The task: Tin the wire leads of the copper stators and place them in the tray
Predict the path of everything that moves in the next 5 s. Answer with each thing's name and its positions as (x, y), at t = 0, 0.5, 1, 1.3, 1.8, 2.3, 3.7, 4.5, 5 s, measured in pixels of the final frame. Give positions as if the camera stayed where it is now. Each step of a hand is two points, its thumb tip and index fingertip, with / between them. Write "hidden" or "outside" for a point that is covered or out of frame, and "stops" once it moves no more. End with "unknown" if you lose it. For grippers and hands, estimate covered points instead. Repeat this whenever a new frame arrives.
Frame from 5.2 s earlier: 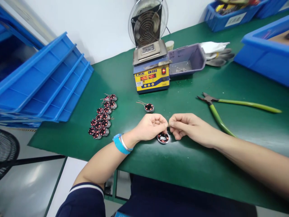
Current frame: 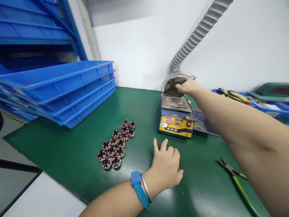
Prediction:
copper-wound stator: hidden hidden hidden hidden (193, 88) outside hidden hidden hidden
copper-wound stator: hidden hidden hidden hidden hidden (190, 177) (192, 186) stops
left hand: (184, 170)/(176, 150) (184, 171)/(177, 152) (181, 168)/(174, 151) (182, 170)/(174, 154) (179, 167)/(174, 158) (195, 182)/(183, 177) (196, 172)/(183, 163) (198, 175)/(189, 172) (195, 173)/(187, 171)

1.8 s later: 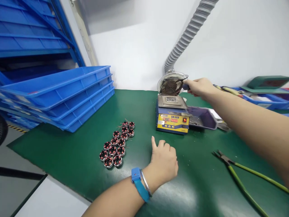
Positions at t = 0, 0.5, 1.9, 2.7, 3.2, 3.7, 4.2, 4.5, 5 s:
copper-wound stator: (186, 86) outside hidden hidden hidden hidden hidden hidden hidden
copper-wound stator: hidden (188, 169) (190, 177) (192, 178) (190, 178) (189, 177) (189, 177) (192, 183) (191, 185)
left hand: (178, 161)/(173, 153) (193, 173)/(182, 169) (193, 164)/(181, 157) (195, 166)/(187, 165) (193, 165)/(185, 164) (186, 162)/(184, 163) (187, 162)/(183, 162) (190, 170)/(187, 169) (189, 173)/(187, 170)
right hand: (184, 81)/(187, 89) outside (188, 166)/(183, 153) (193, 167)/(185, 158) (193, 168)/(185, 157) (192, 168)/(183, 156) (192, 167)/(183, 157) (192, 171)/(185, 164) (192, 170)/(186, 166)

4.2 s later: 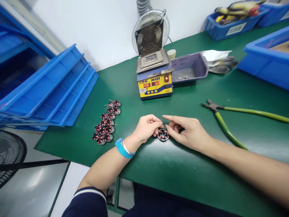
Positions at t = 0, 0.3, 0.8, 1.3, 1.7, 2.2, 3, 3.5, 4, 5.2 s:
copper-wound stator: (163, 134) (164, 139) (164, 141) (167, 140) (168, 140) (170, 140) (168, 139) (167, 139) (166, 142) (163, 141)
left hand: (164, 122)/(160, 123) (167, 128)/(164, 128) (167, 130)/(164, 129) (171, 131)/(165, 129) (173, 128)/(166, 122) (172, 128)/(164, 126) (170, 124)/(166, 125) (170, 125)/(166, 126) (170, 128)/(168, 129) (171, 127)/(165, 129)
right hand: (168, 125)/(160, 119) (167, 129)/(161, 124) (168, 127)/(163, 126) (169, 125)/(169, 129) (174, 122)/(168, 118) (171, 124)/(166, 122) (168, 122)/(165, 124) (169, 126)/(163, 124) (170, 127)/(169, 129) (171, 130)/(168, 132)

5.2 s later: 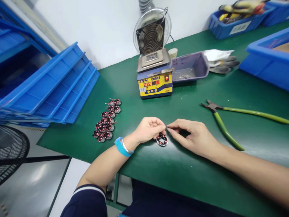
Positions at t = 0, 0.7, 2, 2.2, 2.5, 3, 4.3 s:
copper-wound stator: (162, 140) (161, 144) (160, 143) (160, 142) (161, 141) (166, 134) (167, 129)
left hand: (170, 126)/(164, 128) (170, 133)/(166, 132) (169, 132)/(164, 132) (168, 133)/(165, 133) (168, 128)/(164, 129) (144, 101)/(141, 107) (143, 104)/(145, 110)
right hand: (170, 129)/(167, 131) (167, 132)/(169, 135) (170, 132)/(170, 132) (171, 132)/(169, 135) (173, 120)/(178, 125) (163, 138)/(164, 130) (162, 135)/(164, 126)

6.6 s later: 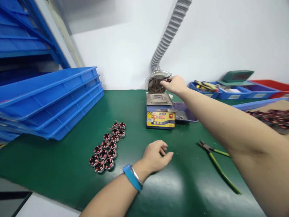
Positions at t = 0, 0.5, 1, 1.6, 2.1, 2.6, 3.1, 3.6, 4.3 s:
copper-wound stator: (167, 80) outside outside hidden hidden hidden hidden hidden hidden
copper-wound stator: (121, 133) hidden hidden (174, 171) (171, 172) (174, 174) (176, 174) (177, 175) (176, 181)
left hand: (171, 152)/(167, 148) (136, 134)/(130, 128) (129, 135)/(125, 127) (178, 176)/(172, 159) (172, 161)/(171, 158) (176, 163)/(172, 160) (182, 165)/(174, 161) (182, 166)/(176, 163) (183, 172)/(177, 167)
right hand: (161, 83)/(164, 85) outside outside (175, 177)/(176, 166) (174, 167)/(172, 167) (177, 170)/(177, 167) (179, 163)/(175, 151) (179, 163)/(174, 158) (180, 165)/(173, 162)

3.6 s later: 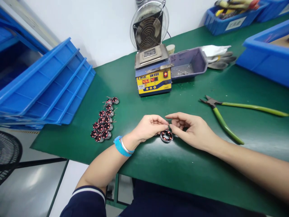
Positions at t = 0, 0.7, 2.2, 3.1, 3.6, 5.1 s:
copper-wound stator: (167, 136) (166, 140) (167, 141) (167, 141) (167, 142) (166, 143)
left hand: (172, 127)/(168, 125) (173, 132)/(168, 129) (171, 130)/(166, 126) (172, 127)/(170, 129) (172, 129)/(170, 130) (177, 131)/(170, 132)
right hand: (168, 124)/(164, 120) (170, 126)/(164, 125) (176, 123)/(171, 120) (169, 126)/(171, 127) (176, 122)/(173, 121) (173, 129)/(176, 136)

